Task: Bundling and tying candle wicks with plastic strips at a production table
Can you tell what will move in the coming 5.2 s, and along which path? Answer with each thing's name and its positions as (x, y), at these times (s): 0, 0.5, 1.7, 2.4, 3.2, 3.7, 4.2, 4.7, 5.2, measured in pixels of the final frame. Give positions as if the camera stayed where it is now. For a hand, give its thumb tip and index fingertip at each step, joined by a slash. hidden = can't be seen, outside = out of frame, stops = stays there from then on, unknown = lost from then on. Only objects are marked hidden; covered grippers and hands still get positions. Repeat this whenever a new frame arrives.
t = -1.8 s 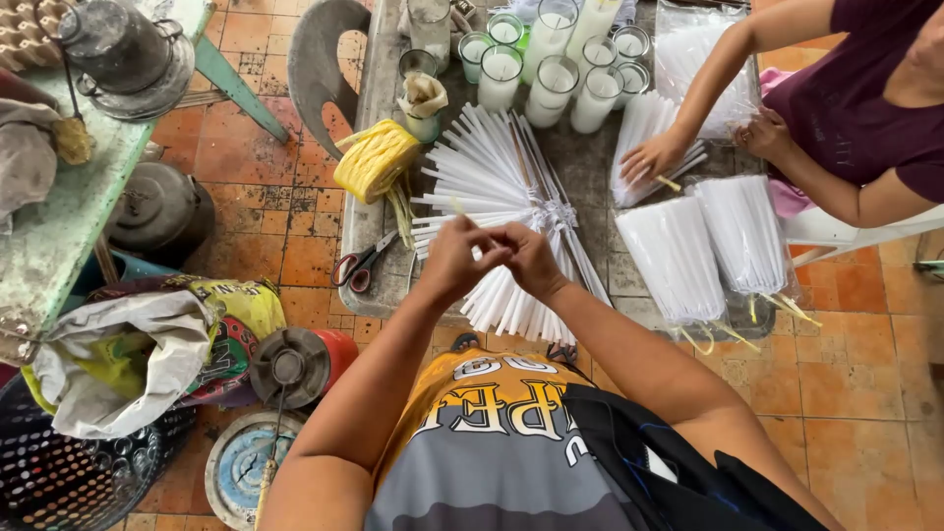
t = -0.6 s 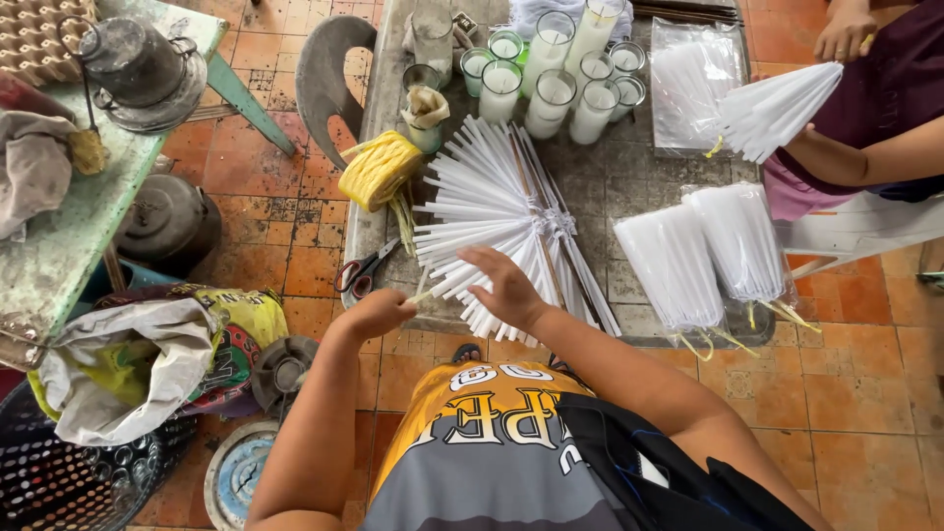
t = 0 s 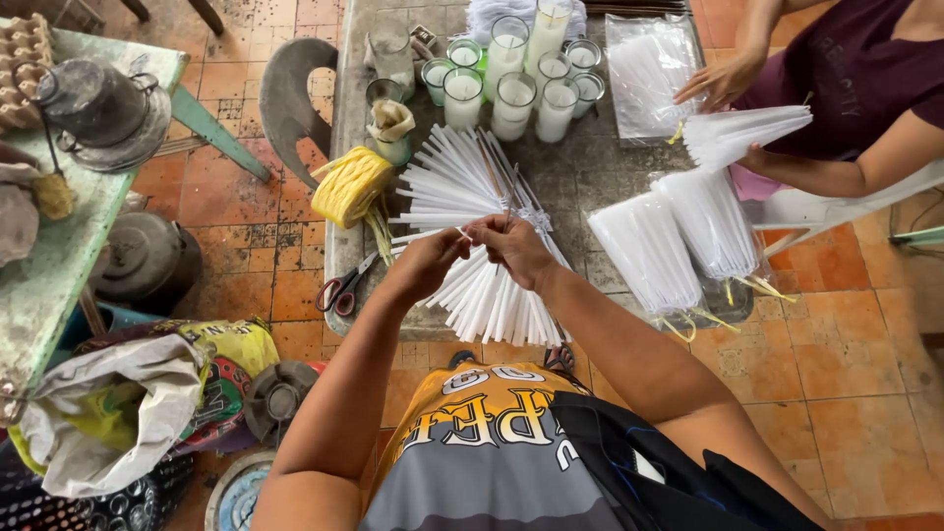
yellow plastic strip: (463, 233) hidden (466, 254) (450, 256) (418, 296) (401, 319) (368, 266) (371, 251) (386, 249)
long metal needle: hidden hidden (486, 205) (476, 208) (505, 233) (404, 214) (271, 108) (276, 41) (290, 56)
wooden stick: (509, 207) (509, 207) (509, 207) (509, 207) (509, 207) (526, 228) (447, 171) (524, 175) (519, 144)
bunch of thin white candles: (460, 204) (460, 204) (460, 204) (460, 204) (460, 204) (466, 215) (447, 218) (474, 204) (492, 193)
left hand: (468, 240)/(469, 255) (488, 236)/(489, 231) (475, 173)/(473, 175) (473, 181)/(472, 177) (477, 229)/(483, 224) (397, 228)/(403, 221) (312, 141)/(329, 136) (337, 90)/(359, 102) (348, 91)/(382, 104)
right hand: (465, 228)/(465, 225) (489, 227)/(490, 232) (489, 212)/(484, 204) (490, 216)/(484, 210) (509, 207)/(512, 199) (539, 272)/(546, 273) (530, 236)/(528, 226) (598, 142)/(578, 187) (589, 176)/(595, 173)

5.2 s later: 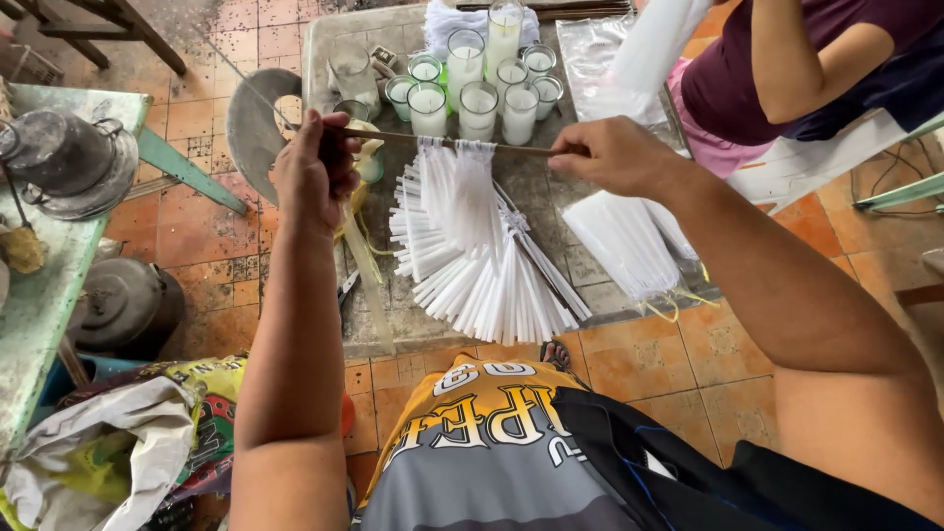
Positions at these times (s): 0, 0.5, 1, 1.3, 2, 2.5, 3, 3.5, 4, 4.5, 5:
yellow plastic strip: (363, 263) (392, 296) (386, 275) (423, 339) (427, 351) (422, 355) (427, 348) (455, 324) (448, 323) (400, 300) (360, 263)
long metal needle: (246, 84) (318, 138) (374, 218) (394, 247) (421, 282) (398, 304) (430, 261) (466, 212) (452, 198) (345, 177) (272, 102)
wooden stick: (479, 146) (514, 193) (490, 190) (497, 190) (496, 181) (496, 181) (503, 199) (474, 185) (477, 204) (469, 202) (460, 207)
bunch of thin white candles: (457, 195) (473, 222) (473, 223) (477, 219) (474, 206) (474, 206) (472, 211) (461, 202) (457, 212) (467, 225) (474, 234)
single thin white candle: hidden hidden hidden hidden (473, 245) (461, 263) (452, 262) (435, 252) (418, 240) (398, 227) (344, 204)
left hand: (307, 112)/(343, 121) (360, 164)/(381, 167) (360, 188)/(379, 199) (392, 267)/(387, 273) (442, 292)/(437, 283) (422, 302)/(420, 294) (419, 281)/(420, 278) (492, 239)/(488, 226) (478, 245)/(475, 247) (378, 180)/(378, 186) (321, 137)/(321, 139)
right hand: (552, 171)/(558, 168) (546, 201)/(548, 203) (539, 219)/(531, 206) (542, 227)/(523, 230) (504, 224)/(507, 218) (511, 207)/(511, 217) (492, 225)/(491, 224) (482, 227)/(484, 235) (481, 236)/(484, 237) (513, 235)/(505, 209) (519, 244)/(506, 230)

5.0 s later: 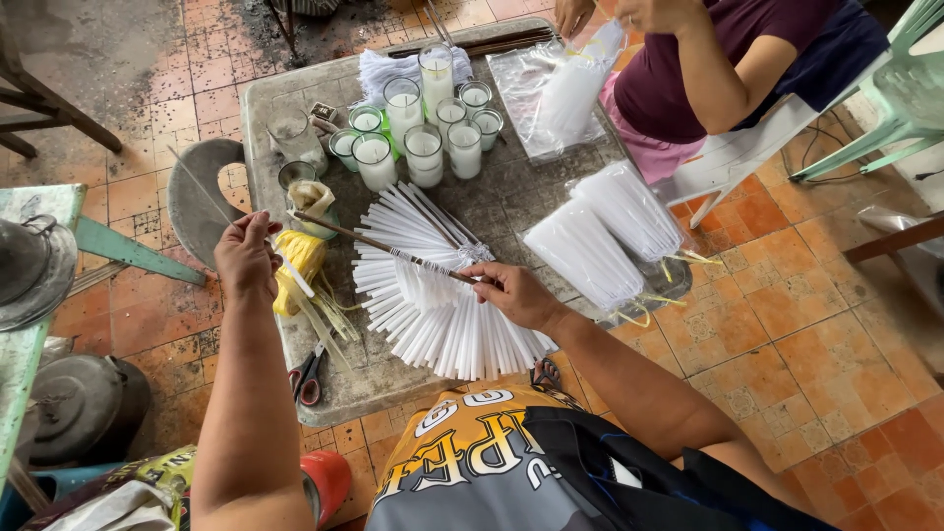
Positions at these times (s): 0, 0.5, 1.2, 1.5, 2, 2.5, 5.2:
yellow plastic strip: (322, 332) (313, 321) (311, 322) (332, 342) (375, 355) (380, 335) (379, 339)
long metal needle: (204, 189) (222, 180) (263, 201) (279, 212) (307, 233) (242, 240) hidden
bunch of thin white candles: (431, 285) (424, 285) (425, 286) (424, 286) (415, 293) (405, 294) (397, 296)
single thin white candle: (295, 276) (307, 259) (318, 262) (344, 282) hidden hidden hidden
left hand: (261, 214)/(261, 215) (270, 206)/(273, 207) (292, 214)/(294, 211) (350, 245)/(357, 235) (339, 241)/(342, 243) (290, 233)/(320, 251) (279, 249)/(307, 262)
right hand: (477, 286)/(462, 274) (478, 289)/(462, 276) (477, 285)/(463, 275) (472, 285)/(457, 275) (468, 292)/(452, 281) (580, 138)/(601, 80) outside/(691, 502)

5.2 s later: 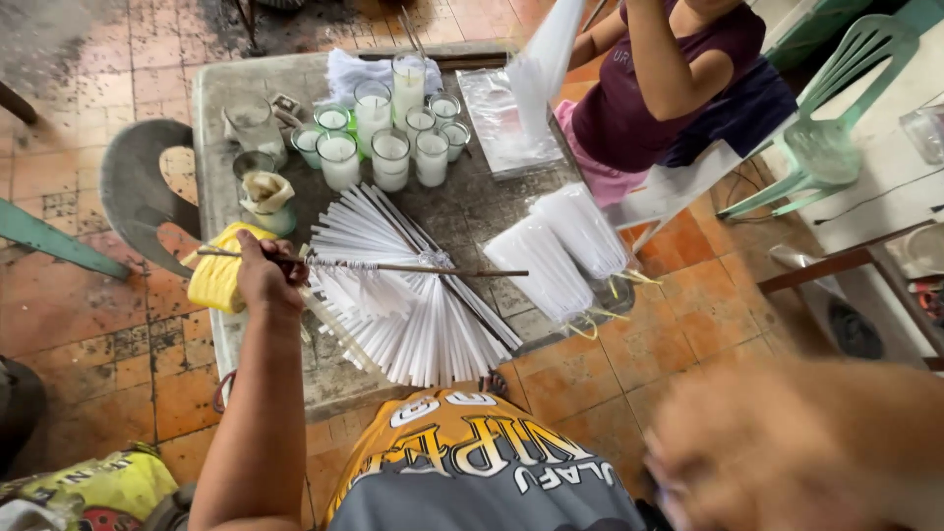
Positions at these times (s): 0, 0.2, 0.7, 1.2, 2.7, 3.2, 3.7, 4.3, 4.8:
yellow plastic strip: (339, 333) (322, 330) (355, 348) (332, 305) (340, 347) (341, 354) (341, 353) (340, 355) (340, 344)
long metal needle: hidden (187, 264) (189, 282) (193, 291) (174, 246) (179, 253) (176, 256) (171, 256) (160, 245)
bunch of thin white candles: (361, 291) (364, 296) (373, 296) (388, 289) (376, 296) (364, 302) (364, 304) (362, 305) (361, 288)
left hand: (239, 233)/(270, 249) (236, 238)/(266, 256) (238, 264)/(274, 276) (242, 270)/(281, 281) (242, 240)/(276, 254) (237, 247)/(271, 260) (232, 251)/(267, 264) (230, 252)/(264, 265) (221, 238)/(258, 250)
right hand: (772, 481)/(653, 459) (588, 265)/(573, 215) (549, 183)/(565, 139) (546, 175)/(531, 165) (493, 284)/(491, 271) (487, 288)/(484, 277) (482, 288)/(481, 276) (481, 291)/(480, 279) (490, 273)/(490, 261)

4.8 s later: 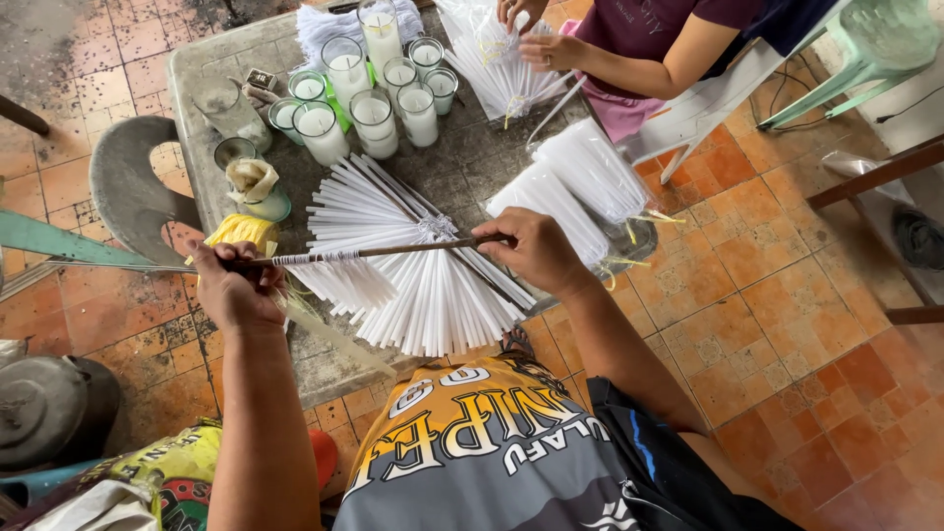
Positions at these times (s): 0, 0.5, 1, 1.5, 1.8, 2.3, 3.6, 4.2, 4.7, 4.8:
yellow plastic strip: (332, 338) (325, 338) (347, 342) (349, 355) (350, 352) (350, 347) (355, 360) (342, 357) (343, 362) (336, 354)
long metal needle: (125, 267) (145, 273) (138, 278) (150, 307) (183, 320) (199, 331) (166, 294) (169, 292) (170, 298) (154, 294)
wooden stick: (354, 254) (342, 263) (346, 267) (378, 275) (377, 281) (387, 284) (384, 280) (356, 279) (349, 287) (345, 279)
bunch of thin white candles: (339, 282) (345, 288) (346, 291) (358, 288) (362, 278) (364, 279) (378, 288) (369, 299) (364, 306) (361, 301)
left hand: (189, 250)/(229, 256) (206, 254)/(246, 262) (206, 262)/(245, 269) (212, 283)/(247, 287) (211, 291)/(254, 302) (220, 298)/(263, 311) (227, 274)/(263, 283) (228, 273)/(264, 280) (230, 276)/(266, 284) (222, 274)/(260, 283)
right hand: (475, 248)/(473, 235) (476, 254)/(474, 240) (483, 228)/(481, 213) (527, 154)/(539, 137) (524, 138)/(545, 123) (501, 122)/(507, 118) (493, 219)/(475, 212) (478, 273)/(472, 264) stops

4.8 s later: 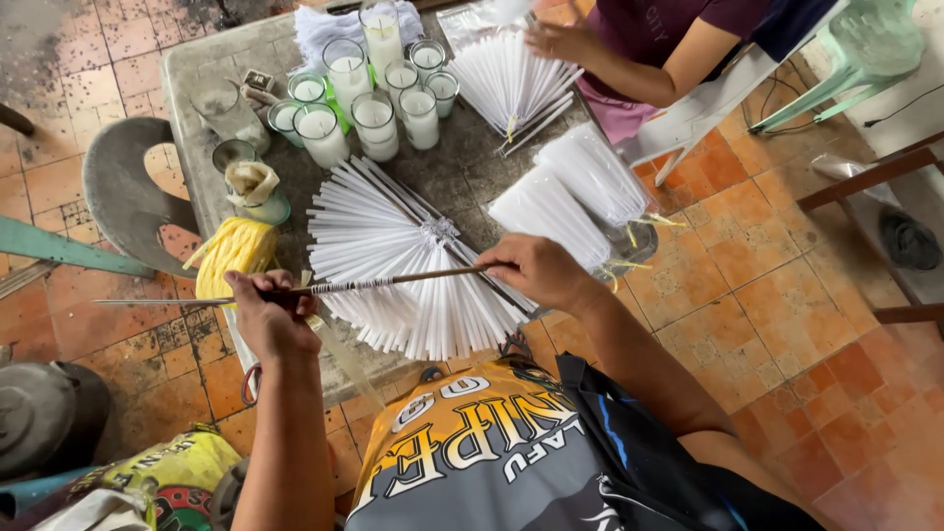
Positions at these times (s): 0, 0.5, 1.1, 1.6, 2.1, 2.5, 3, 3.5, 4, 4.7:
yellow plastic strip: (345, 361) (351, 379) (310, 393) (273, 406) (190, 311) (208, 298) (239, 290) hidden hidden hidden
long metal needle: (159, 302) (166, 308) (233, 301) (283, 296) (289, 244) (306, 239) (332, 237) (355, 244) (363, 252) (366, 252)
wooden stick: (354, 285) (362, 289) (394, 276) (408, 248) (425, 197) (432, 200) (423, 208) (419, 221) (410, 236) (401, 241)
bunch of thin white candles: (370, 307) (370, 315) (379, 310) (388, 288) (399, 252) (408, 255) (400, 261) (383, 279) (376, 295) (378, 294)
left hand: (228, 281)/(267, 290) (231, 281)/(270, 288) (254, 258)/(291, 272) (244, 318)/(245, 324) (228, 269)/(223, 276) (252, 257)/(246, 260) (285, 258)/(279, 253) (306, 261)/(305, 261) (313, 267)/(311, 263) (326, 264)/(322, 265)
right hand: (487, 276)/(477, 267) (484, 274)/(476, 264) (412, 280)/(407, 267) (424, 251)/(422, 232) (455, 196)/(456, 190) (462, 194)/(467, 191) (446, 199)/(450, 197) (443, 211)/(432, 218) (442, 224)/(426, 234) (441, 227)/(416, 238)

